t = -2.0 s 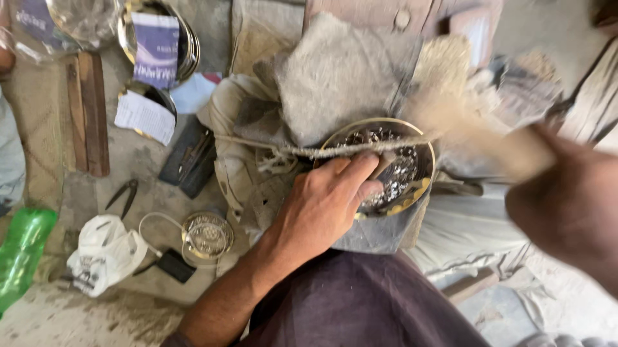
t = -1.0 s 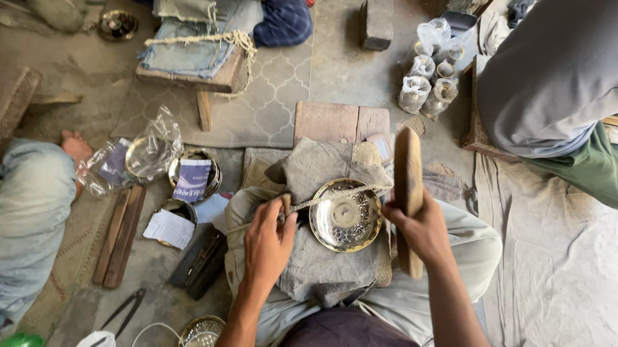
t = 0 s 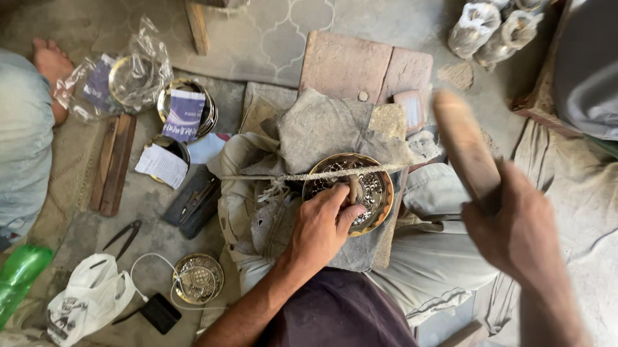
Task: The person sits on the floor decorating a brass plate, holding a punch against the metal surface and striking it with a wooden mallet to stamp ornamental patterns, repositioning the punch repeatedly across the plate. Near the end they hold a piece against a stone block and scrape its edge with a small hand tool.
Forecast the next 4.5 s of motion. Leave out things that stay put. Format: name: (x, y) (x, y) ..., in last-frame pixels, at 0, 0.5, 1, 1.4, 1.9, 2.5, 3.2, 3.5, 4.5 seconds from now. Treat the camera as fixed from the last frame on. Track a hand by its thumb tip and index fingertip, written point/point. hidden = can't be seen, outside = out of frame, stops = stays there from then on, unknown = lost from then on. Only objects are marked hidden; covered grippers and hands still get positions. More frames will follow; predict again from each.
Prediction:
wooden mallet: (470, 154) (411, 152) (417, 169) (426, 169) (435, 189) (432, 188) (455, 161) (456, 185) (407, 144)
small metal punch: (353, 188) (351, 195) (356, 199) (357, 200) (362, 204) (363, 204) (364, 204) (332, 200) (342, 199)
left hand: (364, 206)/(348, 200) (363, 214)/(347, 208) (365, 217)/(352, 208) (365, 219)/(354, 203) (368, 220)/(358, 200) (368, 220)/(358, 204) (365, 225)/(357, 206) (351, 213)/(339, 212) (357, 216)/(340, 208)
right hand: (472, 201)/(484, 172) (464, 166)/(447, 137) (477, 177)/(456, 142) (473, 179)/(450, 146) (496, 199)/(468, 170) (485, 194)/(458, 162) (489, 205)/(471, 167) (501, 213)/(491, 170) (452, 163)/(422, 131)

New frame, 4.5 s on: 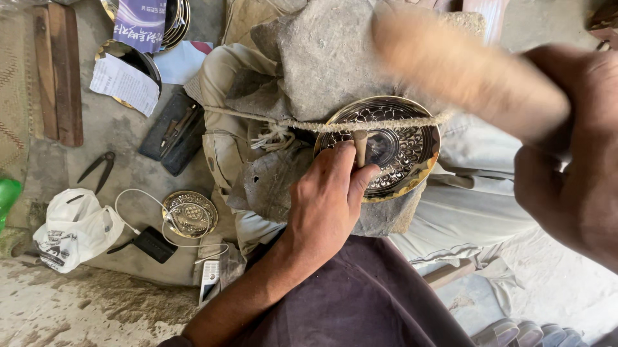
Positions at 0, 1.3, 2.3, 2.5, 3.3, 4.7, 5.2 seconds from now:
wooden mallet: (473, 82) (519, 209) hidden hidden hidden hidden hidden
small metal punch: (360, 147) (400, 165) (457, 143) (443, 118) (452, 136) (471, 113) (476, 92)
left hand: (377, 170)/(357, 158) (385, 186)/(395, 157) (488, 66)/(504, 60) (446, 59)/(482, 49) (454, 67)/(484, 48) (475, 51)/(491, 54) (496, 37)/(512, 44)
right hand: (534, 117)/(506, 64) (474, 239)/(504, 229) (457, 172)/(463, 158) (443, 140)/(462, 117) (455, 163)/(464, 143) (481, 117)/(483, 113) (480, 116)/(486, 108)

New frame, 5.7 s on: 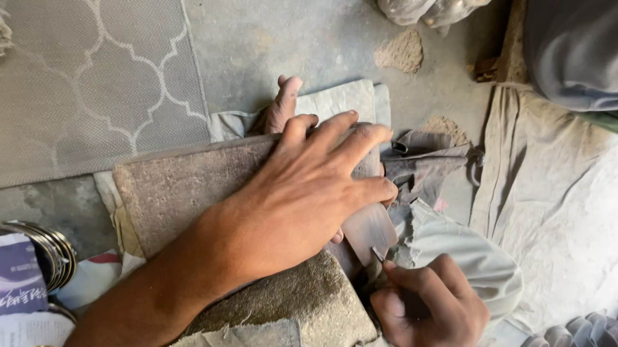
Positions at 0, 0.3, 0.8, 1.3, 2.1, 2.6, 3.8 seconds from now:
small metal punch: (380, 257) (388, 259) (397, 235) (413, 251) (407, 225) (409, 234) (420, 230)
left hand: (358, 197)/(384, 194) (354, 212)/(386, 187) (386, 197)/(391, 188) (390, 196)/(391, 183) (396, 189)/(397, 182) (384, 187)/(400, 176) (380, 180)/(401, 174)
right hand: (387, 274)/(395, 260) (398, 270)/(402, 260) (417, 265)/(420, 260) (421, 242)/(429, 241) (425, 241)/(428, 240) (425, 247)/(429, 245) (422, 246)/(431, 238)

